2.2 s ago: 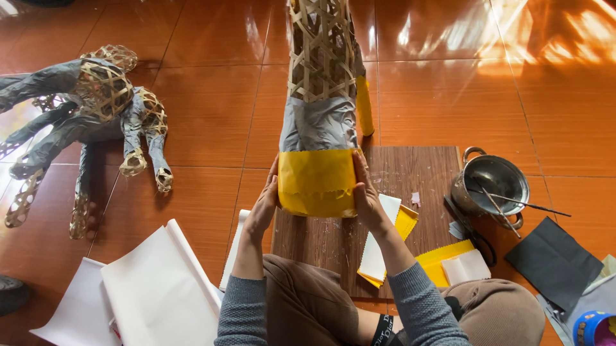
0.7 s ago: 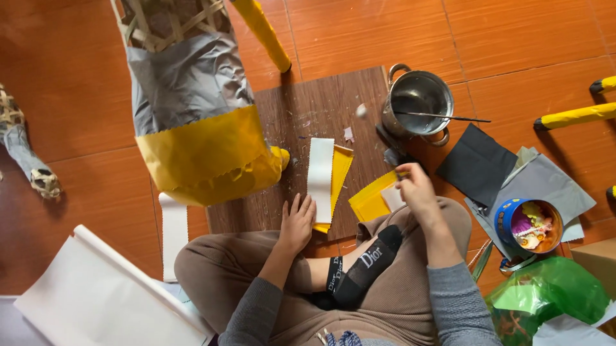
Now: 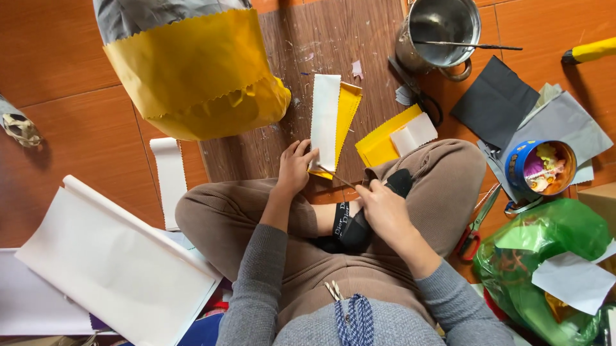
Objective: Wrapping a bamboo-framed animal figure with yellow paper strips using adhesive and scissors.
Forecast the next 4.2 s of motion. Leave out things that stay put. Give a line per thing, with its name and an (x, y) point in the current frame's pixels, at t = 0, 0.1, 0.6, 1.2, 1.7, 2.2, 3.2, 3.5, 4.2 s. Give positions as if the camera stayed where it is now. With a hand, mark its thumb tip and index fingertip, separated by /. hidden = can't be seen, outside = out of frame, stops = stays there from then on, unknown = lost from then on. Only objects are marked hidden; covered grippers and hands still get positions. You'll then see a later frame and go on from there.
wooden glue applicator stick: (339, 179) (335, 181) (354, 176) (341, 106) (336, 91) (392, 103) (432, 71) stops
yellow paper strip with white back: (325, 121) (325, 121) (325, 121) (325, 121) (325, 121) (325, 121) (194, 82) (149, 37) (184, 53)
left hand: (302, 163)/(317, 149) (300, 165)/(316, 149) (323, 184)/(317, 164) (326, 191)/(319, 168) (326, 190)/(320, 168) (327, 185)/(322, 169) (67, 175)/(52, 177) (13, 92)/(19, 102) (105, 91)/(91, 62)
right hand: (367, 199)/(359, 189) (365, 203)/(357, 191) (380, 192)/(374, 188) (360, 132)/(350, 116) (360, 121)/(352, 108) (429, 130)/(424, 121) (297, 58)/(281, 48) (252, 13)/(245, 38) (257, 50)/(246, 62)

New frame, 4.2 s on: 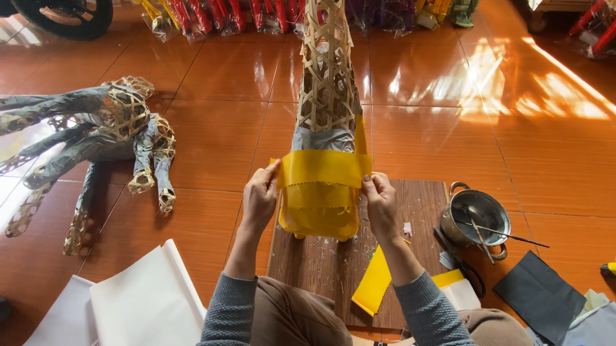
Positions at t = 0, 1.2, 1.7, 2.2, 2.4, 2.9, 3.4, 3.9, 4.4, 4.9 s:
wooden glue applicator stick: (482, 241) (482, 241) (482, 241) (482, 241) (482, 241) (482, 241) (487, 216) (456, 232) (397, 248) (377, 314)
yellow paper strip with white back: (322, 167) (322, 169) (330, 152) stops
stack of yellow and white paper strips: (373, 281) (373, 281) (373, 281) (388, 257) (393, 256) (398, 262) (403, 262) (406, 258) stops
left hand: (275, 173)/(277, 158) (280, 186)/(286, 171) (263, 196)/(258, 185) (358, 286)/(348, 272) (362, 285)/(351, 274) (376, 287)/(376, 274) (370, 274)/(368, 272) (364, 267)/(359, 271) (364, 278)/(366, 280) (362, 281)/(365, 285)
right hand: (367, 176)/(356, 181) (363, 188)/(356, 163) (392, 207)/(395, 186) (393, 289)/(397, 284) (368, 311)/(371, 288) (399, 275)/(401, 270) (495, 238)/(500, 228) (467, 273)/(461, 262) (412, 279)/(408, 257) outside/(399, 336)

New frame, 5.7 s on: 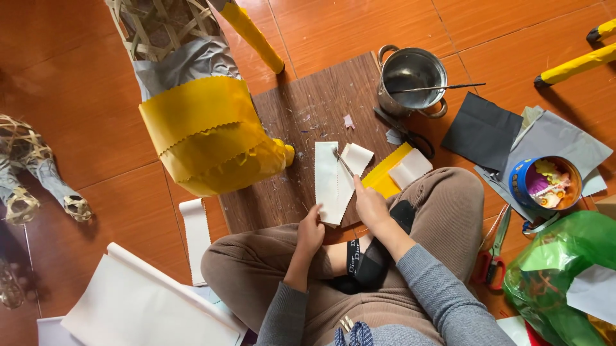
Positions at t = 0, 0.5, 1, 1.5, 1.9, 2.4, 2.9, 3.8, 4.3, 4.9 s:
wooden glue applicator stick: (345, 164) (360, 144) (398, 128) (398, 128) (398, 128) (398, 128) (398, 128) (398, 128) (398, 128) (392, 110)
yellow paper strip with white back: (327, 182) (326, 182) (324, 188) (218, 171) (146, 118) (174, 112) (168, 112) (151, 119) (165, 108) (165, 108)
stack of yellow and white paper strips: (351, 173) (351, 173) (351, 173) (351, 173) (351, 173) (351, 173) (351, 173) (351, 173) (351, 173) (325, 198)
left hand: (317, 221)/(317, 205) (318, 219)/(322, 211) (317, 211)/(314, 209) (155, 218)/(146, 216) (64, 159)/(47, 123) (130, 154)/(130, 134) (122, 161)/(145, 135) (104, 170)/(119, 138) (110, 197)/(120, 179) (314, 220)/(303, 214)
right hand: (362, 196)/(356, 174) (378, 169)/(369, 154) (346, 206)/(331, 176) (286, 133)/(279, 135) (207, 77)/(208, 100) (213, 98)/(224, 117) (212, 103)/(193, 117) (204, 130)/(194, 101) (280, 126)/(279, 96) (410, 127)/(407, 122)

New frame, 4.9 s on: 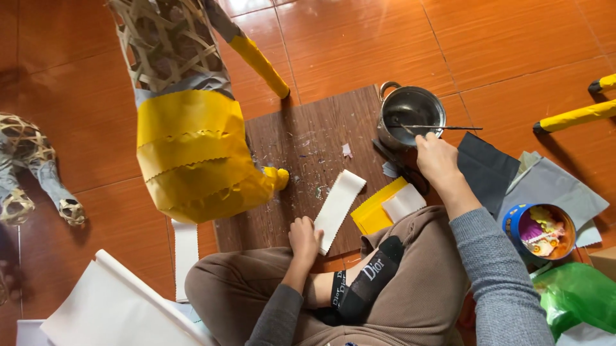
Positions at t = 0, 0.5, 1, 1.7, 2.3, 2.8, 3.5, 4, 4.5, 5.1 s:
wooden glue applicator stick: (408, 130) (397, 145) (306, 172) (338, 239) (314, 175) (361, 140) (426, 142) stops
yellow paper strip with white back: hidden (313, 190) (308, 192) (306, 191) (318, 196) (318, 196) (306, 180) (319, 173) (231, 162) (197, 115)
stack of yellow and white paper strips: (337, 210) (314, 195) (310, 196) (309, 195) (310, 207) stops
left hand: (323, 232)/(312, 225) (312, 215)/(307, 216) (309, 218)/(307, 211) (302, 224)/(307, 210) (339, 249)/(326, 226) (336, 248)/(325, 227) (317, 195)/(310, 198) (314, 195)/(308, 196) (176, 180)/(173, 173) (160, 137)/(159, 121)
right hand: (425, 147)/(422, 143) (414, 174)/(409, 170) (329, 196)/(319, 182) (367, 263)/(351, 249) (337, 197)/(334, 190) (368, 171)/(366, 159) (354, 164)/(347, 163) (324, 172)/(320, 166) (282, 119)/(271, 119) (241, 107)/(237, 114)

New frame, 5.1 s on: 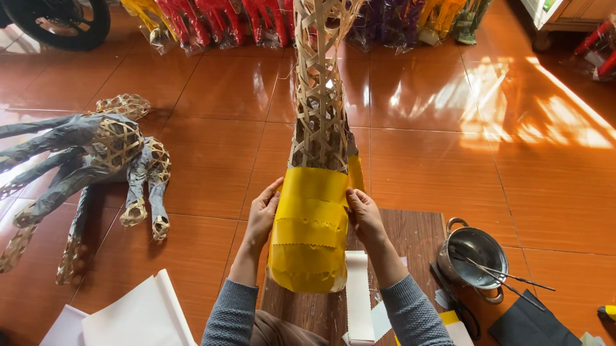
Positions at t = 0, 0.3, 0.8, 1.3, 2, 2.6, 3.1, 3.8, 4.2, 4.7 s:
wooden glue applicator stick: (501, 282) (501, 282) (501, 282) (501, 282) (501, 282) (501, 282) (501, 282) (477, 260) (432, 280) (378, 288)
yellow paper strip with white back: (316, 185) (315, 182) (317, 181) (316, 183) (319, 183) (320, 183) (312, 172) stops
left hand: (279, 192)/(282, 177) (280, 192)/(288, 180) (275, 189)/(288, 180) (282, 195)/(298, 198) (269, 189)/(278, 170) (283, 191)/(290, 174) (251, 212)/(255, 204) (343, 331)/(344, 322) (347, 331)/(353, 318) (346, 332)/(353, 320)
right hand: (352, 190)/(345, 194) (350, 190)/(331, 188) (362, 194)/(359, 173) (352, 195)/(353, 172) (367, 176)/(360, 160) (357, 175)/(346, 159) (400, 210)/(397, 204) (494, 280)/(491, 271) (459, 313)/(452, 303) (398, 319)/(389, 300)

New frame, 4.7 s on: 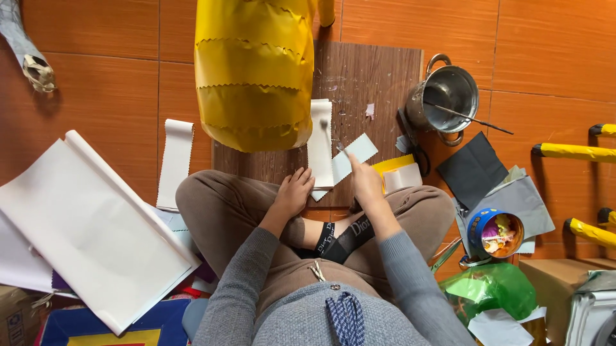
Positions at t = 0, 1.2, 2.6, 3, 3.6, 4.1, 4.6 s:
wooden glue applicator stick: (339, 144) (318, 119) (441, 122) stops
yellow paper strip with white back: (321, 143) (321, 143) (337, 124) (362, 138) outside outside outside
left hand: (307, 187)/(313, 176) (303, 189)/(319, 173) (333, 142)/(334, 140) (350, 159)/(352, 153) outside outside outside
right hand: (358, 172)/(350, 155) (342, 144)/(338, 133) (370, 149)/(362, 144) (364, 123)/(356, 115) outside outside outside

